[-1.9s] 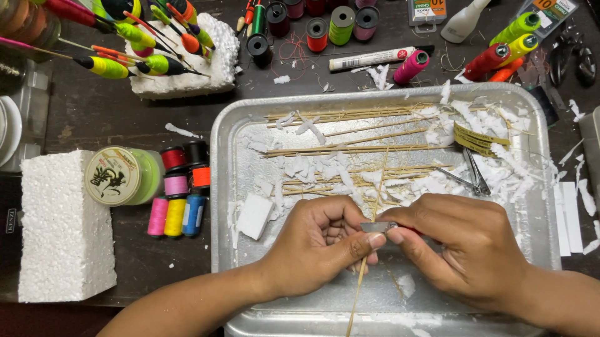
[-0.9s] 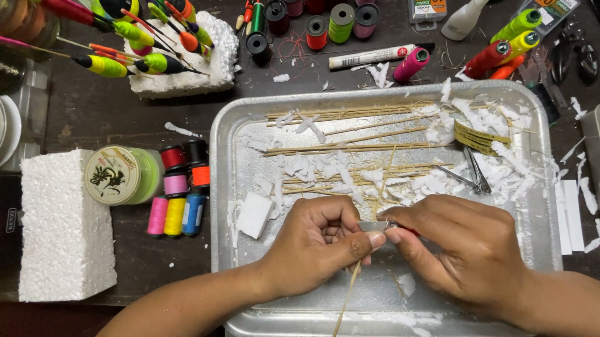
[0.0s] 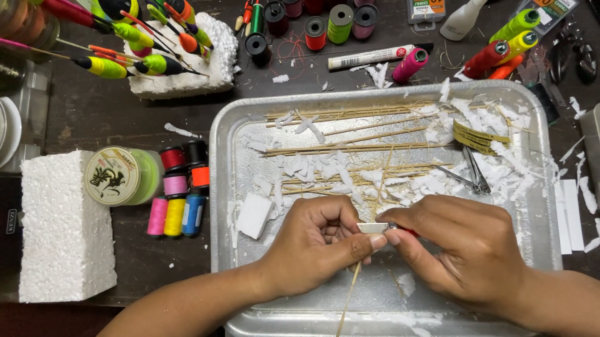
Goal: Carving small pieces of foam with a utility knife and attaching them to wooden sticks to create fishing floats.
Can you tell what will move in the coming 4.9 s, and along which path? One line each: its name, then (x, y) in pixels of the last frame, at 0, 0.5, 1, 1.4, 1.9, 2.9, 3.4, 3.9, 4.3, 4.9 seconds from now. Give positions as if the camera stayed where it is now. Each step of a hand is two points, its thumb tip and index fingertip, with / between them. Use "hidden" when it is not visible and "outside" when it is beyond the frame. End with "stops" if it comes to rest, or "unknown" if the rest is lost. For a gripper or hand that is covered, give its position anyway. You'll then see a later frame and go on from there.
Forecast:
thin wooden stick: (365, 243) (362, 244) (362, 244) (361, 243) (361, 242) (361, 242) (361, 240) (360, 241) (368, 240) (377, 233)
red utility knife: (411, 231) (409, 231) (410, 232) (407, 230) (408, 233) (409, 232) (409, 233) (407, 228) (439, 208) (438, 212)
left hand: (381, 241)/(351, 247) (380, 238)/(349, 246) (381, 241)/(351, 247) (379, 238)/(349, 246) (381, 239)/(346, 246) (382, 243)/(348, 238) (382, 242)/(346, 240) (382, 241)/(350, 245) (384, 244)/(361, 241) (390, 248)/(366, 250)
right hand: (394, 230)/(385, 227) (392, 230)/(384, 218) (396, 232)/(387, 222) (392, 229)/(387, 218) (394, 234)/(383, 224) (394, 232)/(380, 226) (395, 233)/(386, 221) (392, 225)/(389, 215) (412, 207)/(397, 189) (389, 215)/(390, 220)

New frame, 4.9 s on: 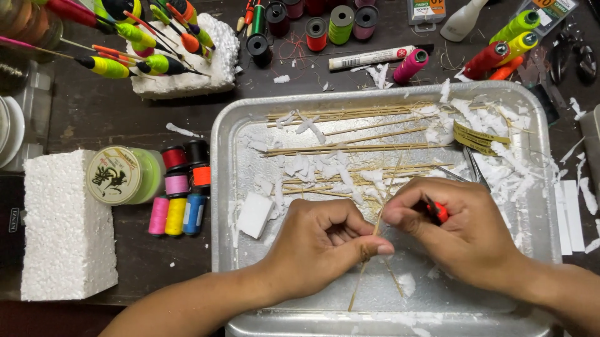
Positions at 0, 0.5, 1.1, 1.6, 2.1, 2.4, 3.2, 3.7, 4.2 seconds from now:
thin wooden stick: (376, 231) (372, 229) (369, 230) (367, 240) (368, 240) (369, 242) (378, 236) stops
red utility knife: (437, 211) (435, 200) (411, 222) (406, 222) (407, 223) (428, 199) (437, 211) (430, 196) (435, 208)
left hand: (389, 247)/(365, 248) (383, 238)/(377, 237) (382, 234)/(376, 234) (382, 238)/(378, 238) (381, 237)/(370, 243) (382, 240)/(371, 246) (392, 252)/(375, 253) (386, 239)/(382, 241) (381, 232)/(390, 238)
right hand: (388, 214)/(389, 219) (423, 208)/(387, 174) (398, 223)/(382, 212) (394, 225)/(385, 212) (393, 221)/(388, 209) (415, 199)/(406, 179) (391, 220)/(390, 221) (432, 202)/(386, 194) (396, 214)/(381, 199)

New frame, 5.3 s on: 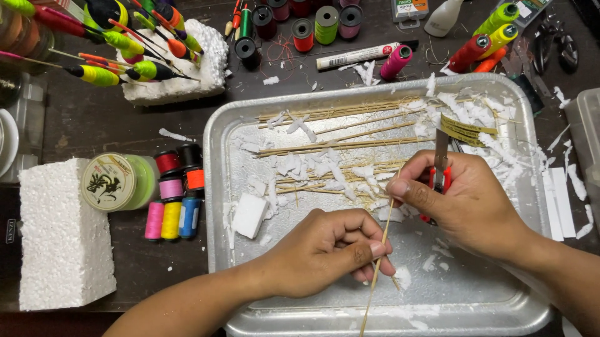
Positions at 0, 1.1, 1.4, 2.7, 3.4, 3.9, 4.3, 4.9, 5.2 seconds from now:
thin wooden stick: (383, 243) (332, 177) (327, 169) (325, 172) (316, 163) (333, 176) (335, 179) (342, 190) (347, 192)
red utility knife: (439, 180) (406, 210) (407, 206) (404, 211) (422, 275) (465, 275) (454, 263) (448, 256) (448, 256)
folded yellow-green sandpaper strip: (467, 132) (467, 132) (467, 132) (467, 132) (467, 132) (467, 132) (467, 132) (449, 124) (449, 122)
left hand: (386, 247)/(382, 257) (326, 175)/(329, 160) (326, 175)/(326, 159) (335, 182)/(325, 175) (321, 173)/(328, 172) (340, 186)/(337, 184) (343, 188)/(338, 187) (350, 195)/(349, 180) (353, 198)/(356, 190)
right hand: (391, 184)/(396, 192) (374, 242)/(382, 230) (373, 241)/(383, 229) (373, 237)/(392, 228) (402, 280)/(414, 269) (442, 287)/(446, 284) (435, 266)/(438, 253) (453, 137)/(455, 126) (439, 132)/(455, 116)

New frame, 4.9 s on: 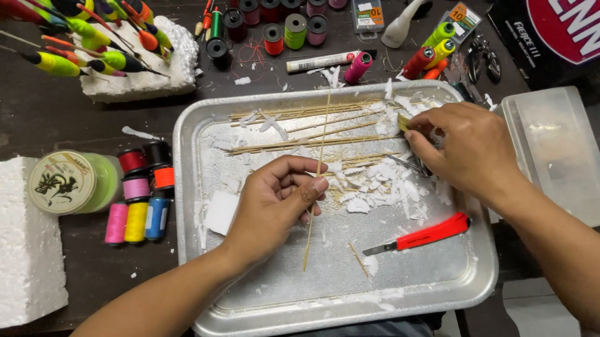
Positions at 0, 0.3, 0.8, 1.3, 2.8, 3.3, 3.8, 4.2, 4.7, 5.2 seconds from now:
thin wooden stick: (317, 181) (321, 182) (321, 189) (323, 210) (324, 215) (327, 208) (323, 217) (326, 213) stops
folded yellow-green sandpaper strip: (407, 124) (407, 122) (424, 136) (395, 165) (347, 177) (381, 130) (393, 146) (379, 161) (370, 181) (368, 187)
left hand: (324, 184)/(323, 172) (327, 188)/(329, 181) (329, 190)/(330, 176) (331, 193)/(339, 191) (336, 201)/(335, 206) (336, 204)/(336, 210) (336, 198)/(332, 201) (339, 203)/(336, 202) (344, 213)/(331, 214) (349, 223)/(329, 217)
right hand: (411, 134)/(412, 125) (399, 130)/(411, 117) (433, 121)/(442, 129) (390, 149)/(396, 149) (362, 176)/(348, 165) (397, 129)/(380, 128) (381, 150)/(377, 140) (373, 166)/(373, 154) (352, 186)/(368, 175) (352, 193)/(378, 183)

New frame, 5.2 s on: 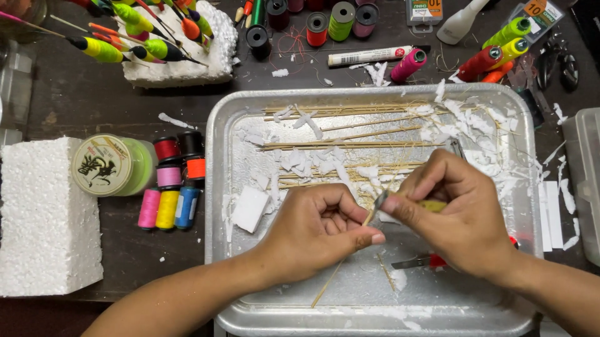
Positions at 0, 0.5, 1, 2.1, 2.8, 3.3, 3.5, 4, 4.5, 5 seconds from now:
thin wooden stick: (364, 226) (364, 227) (363, 229) (371, 220) (374, 223) (372, 228) (375, 226) (374, 227) (376, 229) (376, 232)
folded yellow-green sandpaper strip: (408, 202) (392, 208) (388, 210) (400, 189) (394, 209) (391, 205) (397, 197) (398, 198) (398, 203) (398, 207)
left hand: (383, 240)/(361, 230) (383, 237)/(356, 235) (381, 235)/(358, 234) (379, 226)/(374, 233) (383, 238)/(363, 242) (386, 252)/(356, 239) (387, 245)/(374, 232) (384, 235)/(373, 236) (388, 243)/(371, 241) (386, 243)/(369, 243)
right hand: (388, 206)/(420, 199) (378, 213)/(420, 202) (377, 213)/(421, 206) (392, 193)/(429, 181) (383, 212)/(425, 200) (382, 210)/(427, 198) (387, 201)/(434, 191) (391, 203)/(437, 192) (392, 207)/(442, 203) (391, 212)/(441, 208)

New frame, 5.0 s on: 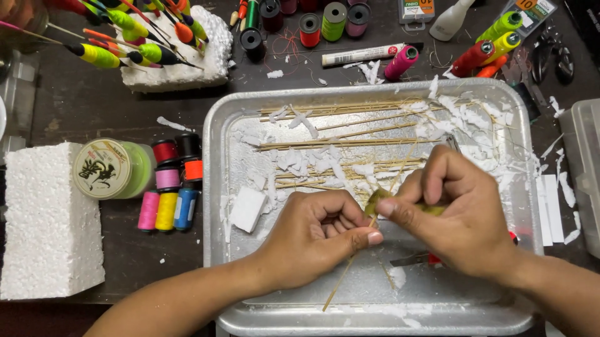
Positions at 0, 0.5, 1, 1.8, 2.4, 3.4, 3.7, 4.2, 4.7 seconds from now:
folded yellow-green sandpaper strip: (392, 201) (391, 205) (389, 205) (397, 192) (396, 197) (416, 166) (411, 178) (424, 162) (547, 84)
left hand: (381, 237)/(364, 238) (381, 235)/(366, 238) (379, 231)/(361, 239) (377, 228)/(379, 232) (384, 240)/(371, 242) (386, 245)/(367, 238) (378, 228)/(385, 218) (378, 229)/(378, 218) (366, 208)/(366, 195)
right hand: (386, 206)/(435, 200) (385, 211)/(437, 209) (385, 211)/(438, 210) (393, 197)/(446, 200) (391, 203)/(444, 201) (405, 168)/(462, 169) (401, 182)/(452, 180) (418, 164)/(462, 171) (551, 91)/(591, 52)

